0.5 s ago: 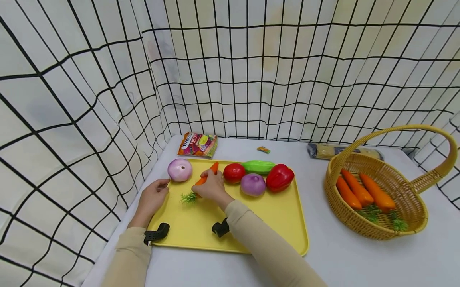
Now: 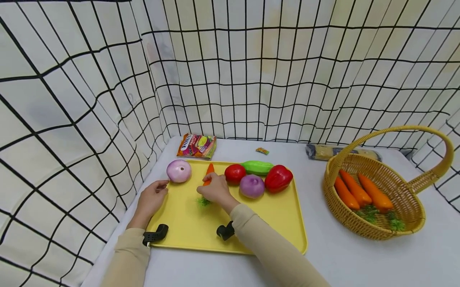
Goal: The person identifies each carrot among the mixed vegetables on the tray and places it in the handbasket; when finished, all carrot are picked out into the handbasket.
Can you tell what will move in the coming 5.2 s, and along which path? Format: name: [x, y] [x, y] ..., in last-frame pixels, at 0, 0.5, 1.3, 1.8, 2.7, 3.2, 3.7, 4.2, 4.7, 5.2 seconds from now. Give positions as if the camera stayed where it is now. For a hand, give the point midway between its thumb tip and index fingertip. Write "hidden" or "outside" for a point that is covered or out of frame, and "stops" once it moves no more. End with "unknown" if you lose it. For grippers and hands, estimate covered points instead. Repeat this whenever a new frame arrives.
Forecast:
orange carrot with green leaves: [208, 177] [211, 173] [239, 168] [255, 171] [300, 179] [325, 180] [364, 183] [375, 185] [378, 180] [374, 182]
right hand: [192, 185] [199, 180] [234, 177] [253, 178] [304, 182] [334, 179] [375, 178] [389, 180] [388, 180] [372, 183]

